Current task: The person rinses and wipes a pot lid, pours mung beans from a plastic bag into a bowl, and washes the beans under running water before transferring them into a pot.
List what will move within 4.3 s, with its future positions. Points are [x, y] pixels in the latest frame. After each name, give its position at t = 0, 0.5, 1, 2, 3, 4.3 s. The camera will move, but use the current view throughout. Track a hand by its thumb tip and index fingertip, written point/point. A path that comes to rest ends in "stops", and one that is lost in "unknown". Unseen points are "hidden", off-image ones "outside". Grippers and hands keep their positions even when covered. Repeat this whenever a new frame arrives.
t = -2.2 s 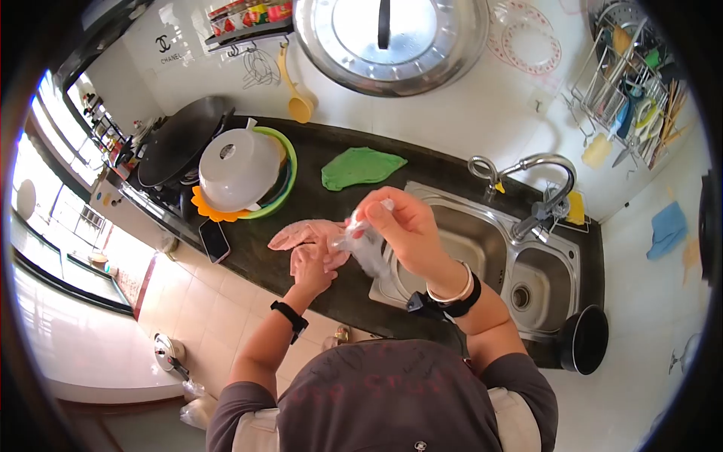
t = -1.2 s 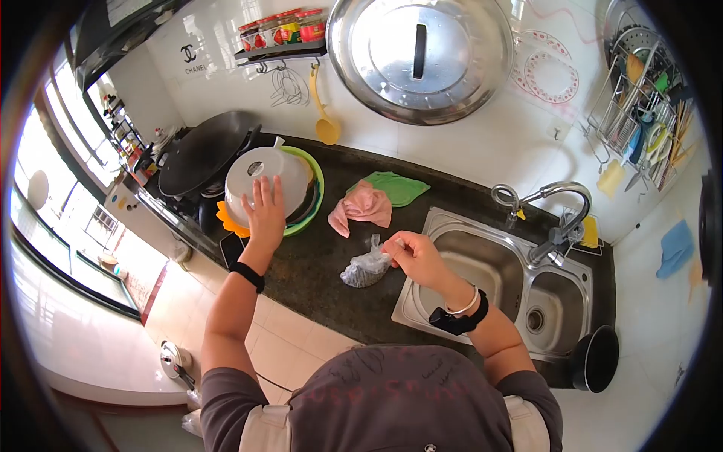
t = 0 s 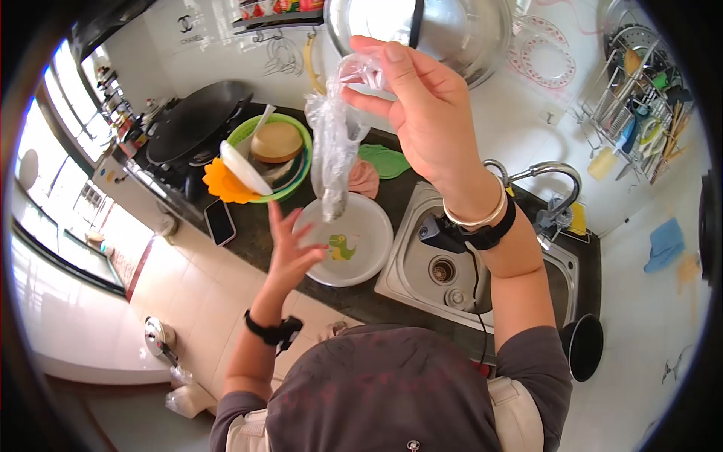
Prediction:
clear plastic bag: [333, 141] [313, 207] [319, 225] [341, 220] [343, 198] [347, 203]
mung beans: [332, 207] [263, 220] [287, 242] [347, 253] stops
left hand: [318, 246]/[281, 203] [232, 219]/[264, 181] [258, 220]/[277, 206] [316, 227]/[307, 182] [286, 204]/[286, 189] [292, 206]/[290, 190]
right hand: [399, 51]/[364, 47] [400, 183]/[388, 185] [378, 209]/[377, 216] [346, 199]/[350, 193] [385, 184]/[390, 179] [390, 185]/[394, 180]

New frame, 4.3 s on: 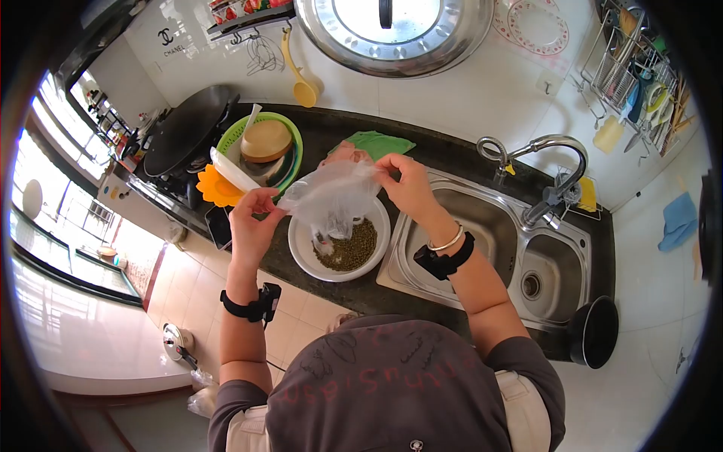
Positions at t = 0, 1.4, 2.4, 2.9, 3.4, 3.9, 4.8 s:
clear plastic bag: [331, 198] [286, 222] [352, 229] [486, 350] [506, 373] hidden hidden
white bowl with dinosaur print: [339, 236] [339, 236] [339, 236] [339, 236] [339, 236] [317, 230] [455, 220]
mung beans: [346, 245] [346, 245] [346, 245] [346, 245] [346, 245] [322, 233] [455, 229]
left hand: [276, 207]/[272, 191] [252, 209]/[257, 192] [345, 239]/[350, 239] [409, 238]/[413, 232] [385, 238]/[382, 232] [290, 245]/[254, 240] [434, 232]/[436, 216]
right hand: [375, 174]/[380, 169] [332, 231]/[331, 230] [352, 225]/[355, 227] [501, 347]/[497, 345] [505, 374]/[518, 370] [498, 373]/[494, 379] [557, 218]/[555, 222]

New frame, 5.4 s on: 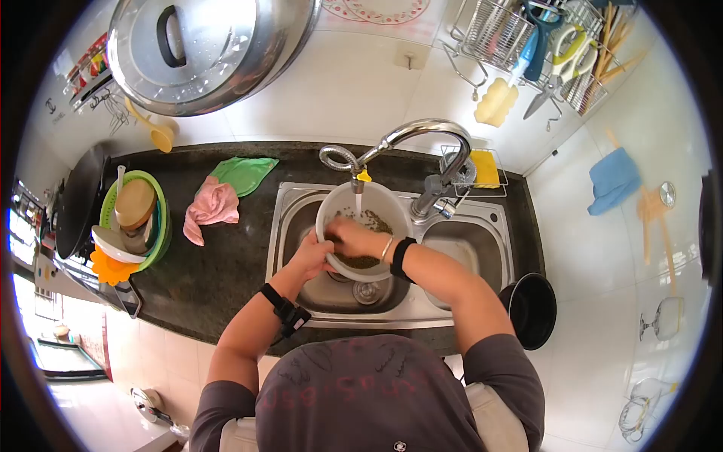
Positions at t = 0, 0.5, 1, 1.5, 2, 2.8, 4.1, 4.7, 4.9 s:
white bowl with dinosaur print: [361, 231] [361, 218] [366, 216] [356, 212] [352, 212] [362, 222] [362, 227] [336, 244] [314, 244]
mung beans: [359, 251] [359, 231] [358, 237] [351, 215] [346, 227] [351, 232] [359, 233] [345, 252] [323, 251]
left hand: [333, 248]/[332, 227] [334, 241]/[328, 216] [335, 242]/[332, 218] [331, 237]/[321, 211] [329, 241]/[320, 214] [333, 244]/[331, 223] [331, 250]/[329, 225] [308, 273]/[303, 238] [287, 282]/[278, 242]
right hand: [337, 242]/[336, 231] [345, 246]/[353, 230] [347, 222]/[351, 217] [341, 237]/[350, 222] [348, 215]/[363, 215] [357, 243]/[352, 233] [444, 205]/[450, 204] [401, 233]/[404, 231] [361, 253]/[351, 257]

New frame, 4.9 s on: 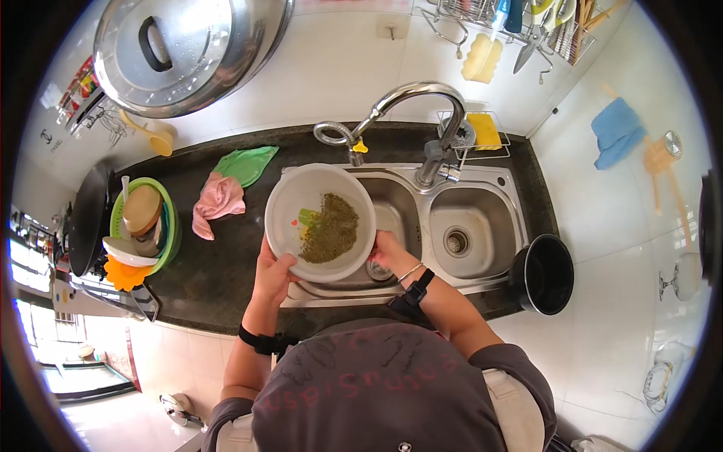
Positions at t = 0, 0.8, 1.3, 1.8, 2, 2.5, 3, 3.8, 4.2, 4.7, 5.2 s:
white bowl with dinosaur print: [320, 223] [290, 227] [296, 225] [300, 231] [301, 231] [302, 233] [301, 231] [302, 225] [304, 221] [306, 223] [274, 224]
mung beans: [330, 229] [303, 234] [307, 234] [309, 241] [310, 243] [311, 246] [310, 241] [311, 233] [314, 230] [319, 231] [300, 231]
left hand: [294, 260]/[283, 223] [267, 268]/[252, 227] [270, 263]/[256, 224] [273, 261]/[261, 224] [274, 260]/[261, 222] [275, 258]/[263, 221] [274, 257]/[259, 218] [276, 256]/[259, 213] [278, 255]/[263, 213] [276, 257]/[260, 215] [245, 257]/[235, 230]
right hand: [369, 228]/[359, 233] [334, 234]/[330, 239] [343, 234]/[333, 233] [342, 237]/[333, 237] [340, 238]/[332, 239] [345, 237]/[335, 239] [345, 235]/[335, 237] [342, 236]/[335, 237] [339, 242]/[332, 243] [341, 237]/[334, 239] [371, 226]/[354, 229]

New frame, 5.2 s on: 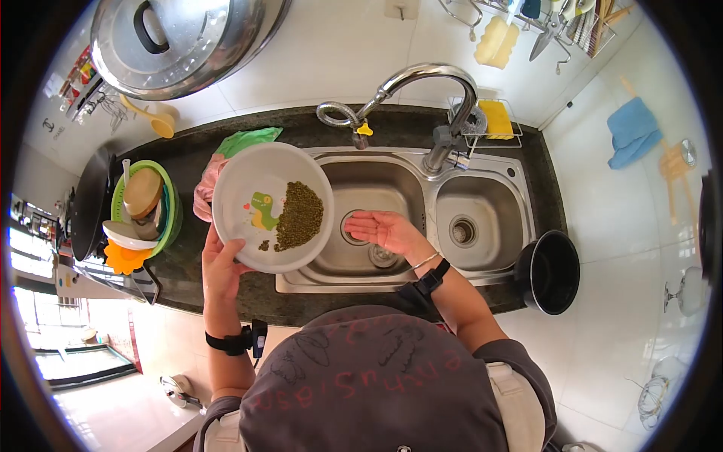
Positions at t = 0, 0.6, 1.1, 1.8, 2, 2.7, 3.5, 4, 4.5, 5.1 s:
white bowl with dinosaur print: [272, 208] [297, 207] [331, 174] [354, 188] [345, 185] [358, 189] [362, 188] [360, 187] [363, 193] [355, 208]
mung beans: [298, 216] [321, 217] [352, 179] [359, 201] [351, 197] [358, 200] [359, 196] [355, 195] [362, 197] [355, 219]
left hand: [241, 242]/[232, 214] [266, 239]/[258, 210] [300, 203]/[295, 181] [323, 214]/[318, 189] [320, 214]/[316, 191] [329, 212]/[326, 188] [331, 211]/[329, 189] [330, 212]/[327, 188] [328, 216]/[326, 193] [322, 234]/[320, 207]
right hand: [374, 212]/[356, 215] [372, 184]/[375, 192] [470, 150]/[471, 161] [340, 167]/[342, 171] [359, 202]/[365, 185] [373, 204]/[369, 189] [381, 207]/[371, 200] [374, 214]/[370, 212] [463, 168]/[467, 165] [349, 211]/[351, 188]

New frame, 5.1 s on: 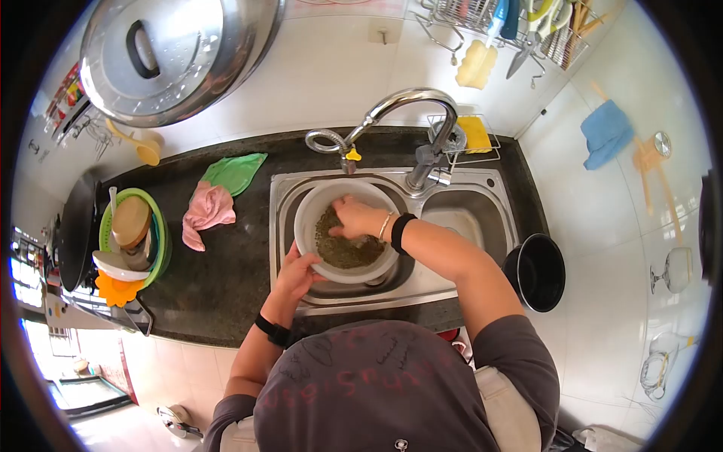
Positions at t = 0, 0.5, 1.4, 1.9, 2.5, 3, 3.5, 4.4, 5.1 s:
white bowl with dinosaur print: [347, 231] [333, 234] [335, 238] [327, 234] [293, 234] stops
mung beans: [347, 241] [328, 242] [330, 246] [328, 239] [304, 239] [298, 242] [300, 239] [306, 242] [311, 244]
left hand: [317, 258]/[312, 231] [307, 265]/[302, 240] [306, 268]/[300, 242] [299, 264]/[291, 238] [267, 272]/[253, 237] [262, 276]/[246, 240] [262, 275]/[246, 234] [267, 279]/[247, 236] [266, 282]/[249, 245]
right hand: [339, 233]/[339, 210] [343, 244]/[343, 230] [353, 260]/[342, 246] [346, 244]/[341, 244] [356, 225]/[346, 233] [341, 234]/[334, 240] [332, 242]/[331, 245] [330, 240]/[325, 242] [335, 236]/[317, 234]

